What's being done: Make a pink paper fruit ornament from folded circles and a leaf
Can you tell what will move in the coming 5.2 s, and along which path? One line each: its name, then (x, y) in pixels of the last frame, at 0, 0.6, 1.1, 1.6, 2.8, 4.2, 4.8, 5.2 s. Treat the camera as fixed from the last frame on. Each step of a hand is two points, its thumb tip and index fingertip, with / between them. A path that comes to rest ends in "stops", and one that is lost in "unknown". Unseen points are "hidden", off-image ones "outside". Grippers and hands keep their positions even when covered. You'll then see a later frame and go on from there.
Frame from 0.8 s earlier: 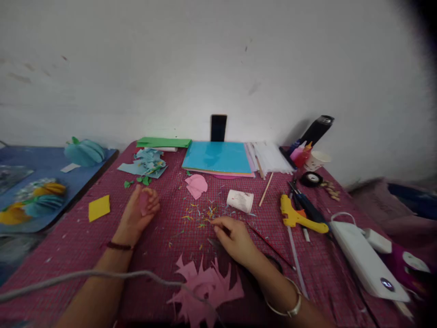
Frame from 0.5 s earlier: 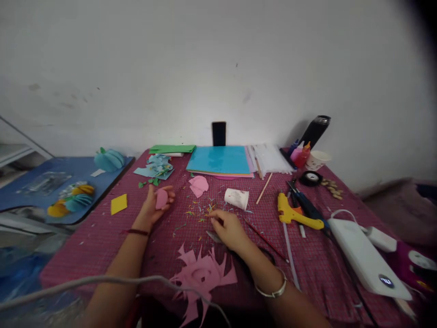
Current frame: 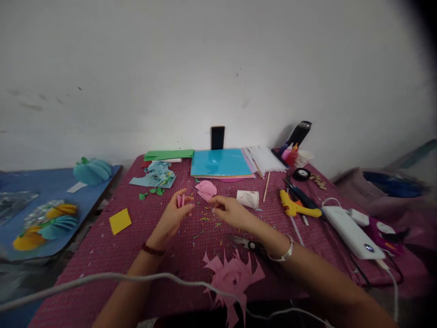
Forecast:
stack of folded pink paper circles: (181, 200) (184, 202) (184, 203) (175, 199) (175, 202) (174, 208) stops
bunch of small pink paper cutouts: (206, 190) (204, 190) (204, 191) (200, 184) hidden (195, 186) stops
left hand: (193, 205)/(186, 190) (192, 208)/(187, 193) (191, 208)/(184, 191) (181, 195)/(179, 190) (170, 193)/(176, 191) (177, 197)/(181, 194) (175, 196)/(179, 190) (177, 197)/(181, 194)
right hand: (215, 210)/(208, 204) (207, 194)/(207, 188) (207, 193)/(207, 187) (188, 194)/(187, 196) (193, 189)/(193, 189) (199, 191)/(198, 187) (198, 184)/(198, 187) (200, 193)/(199, 187)

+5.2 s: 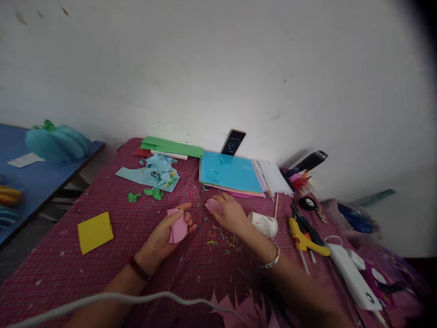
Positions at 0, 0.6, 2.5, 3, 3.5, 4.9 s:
stack of folded pink paper circles: (178, 227) (175, 228) (139, 298) (140, 302) (224, 322) outside
bunch of small pink paper cutouts: (212, 206) (218, 196) hidden (183, 176) stops
left hand: (185, 211)/(189, 206) (186, 214)/(191, 210) (138, 258)/(152, 250) (147, 285)/(143, 266) (216, 307)/(222, 317) outside
right hand: (211, 208)/(210, 199) (219, 199)/(216, 196) unknown

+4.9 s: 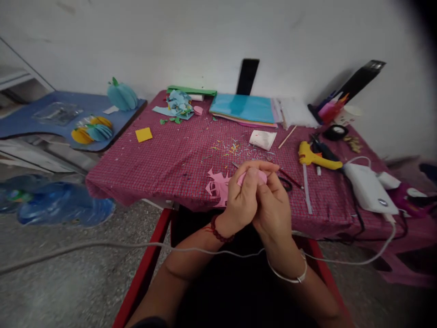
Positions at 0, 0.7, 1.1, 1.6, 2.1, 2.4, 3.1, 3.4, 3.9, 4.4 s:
stack of folded pink paper circles: (253, 177) (223, 188) (198, 151) (204, 163) (208, 173) (216, 181) (270, 180) (275, 187) (254, 176) (285, 182)
jagged pink paper offcut: (218, 187) (218, 187) (218, 187) (218, 187) (218, 187) (218, 187) (218, 187) (238, 187) (233, 179) (238, 182)
black-handled scissors: (281, 180) (281, 180) (253, 176) (250, 178) (283, 175) (320, 194) (330, 200) stops
left hand: (254, 166)/(276, 169) (223, 170)/(224, 166) (205, 142)/(201, 133) (225, 196)/(226, 172) (227, 179)/(221, 158) (229, 169)/(228, 162) (256, 179)/(263, 150) (234, 202)/(236, 172) (246, 191)/(244, 181) (243, 187)/(244, 183)
right hand: (255, 177)/(254, 173) (229, 189)/(223, 190) (259, 186)/(250, 166) (266, 190)/(264, 172) (305, 193)/(303, 174) (337, 208)/(333, 192) (273, 180)/(268, 183) (277, 185)/(274, 186) (253, 173)/(253, 175) (286, 178)/(281, 177)

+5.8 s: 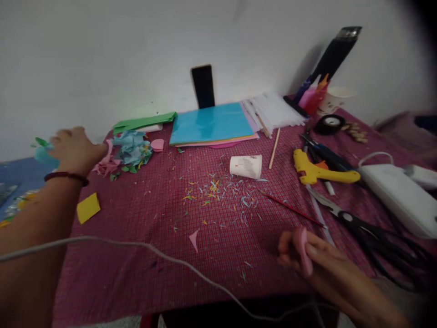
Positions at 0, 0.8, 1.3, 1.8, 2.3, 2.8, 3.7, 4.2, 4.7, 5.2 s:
stack of folded pink paper circles: (305, 252) (307, 256) (310, 258) (307, 257) (305, 256) (302, 259) (294, 251) (290, 247) (227, 215) (208, 208)
white paper cup: (246, 167) (246, 167) (246, 167) (246, 167) (246, 167) (248, 168) (230, 100) (268, 181) stops
left hand: (110, 139)/(85, 129) (188, 188)/(193, 190) (215, 197)/(221, 197) (208, 189)/(211, 189) (145, 165)/(149, 155) (234, 185)/(247, 156) (235, 103)/(231, 98) (253, 143)/(249, 151) (220, 215)/(221, 177) (202, 186)/(207, 181)

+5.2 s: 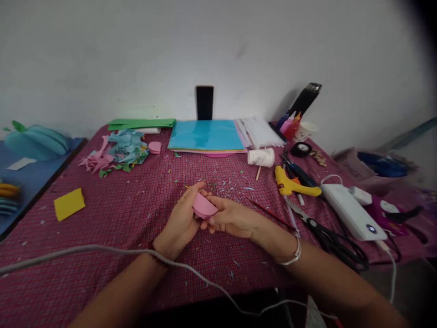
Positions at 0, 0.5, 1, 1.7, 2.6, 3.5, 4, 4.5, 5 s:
stack of folded pink paper circles: (203, 207) (202, 207) (213, 207) (215, 214) (221, 198) (215, 206) (217, 207) (219, 200) (221, 201)
pink paper circle: hidden hidden (207, 193) (204, 196) (189, 208) (196, 221) stops
pink paper circle: hidden hidden hidden hidden hidden (211, 199) (202, 195) (188, 193) (183, 196)
left hand: (199, 187)/(203, 184) (195, 184)/(203, 187) (204, 200)/(203, 181) (200, 190)/(197, 184) (200, 198)/(196, 187) (204, 197)/(204, 199) (197, 192)/(195, 197) (187, 189)/(183, 186) (204, 199)/(203, 186)
right hand: (207, 224)/(199, 207) (206, 209)/(199, 206) (212, 191)/(203, 194) (209, 196)/(207, 199) (223, 180)/(217, 185) (219, 184)/(209, 193) (210, 195)/(210, 197) (216, 190)/(214, 189) (218, 190)/(215, 188)

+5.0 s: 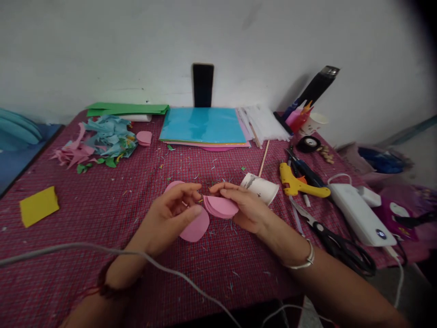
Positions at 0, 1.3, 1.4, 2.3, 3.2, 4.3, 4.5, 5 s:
stack of folded pink paper circles: (221, 207) (219, 208) (221, 204) (204, 189) (201, 188) stops
pink paper circle: hidden (162, 182) (148, 180) (168, 190) (147, 193) (194, 208) (171, 213) (188, 219)
left hand: (200, 206)/(200, 189) (162, 179)/(155, 175) (150, 175)/(140, 167) (160, 185)/(163, 183) (162, 181)/(153, 187) (195, 204)/(191, 210) (181, 188)/(186, 190) (196, 206)/(195, 194)
right hand: (218, 193)/(214, 191) (224, 181)/(213, 186) (227, 180)/(216, 184) (215, 188)/(212, 180) (204, 215)/(201, 207) (199, 210)/(198, 216) (203, 202)/(209, 203) (203, 227)/(197, 221)

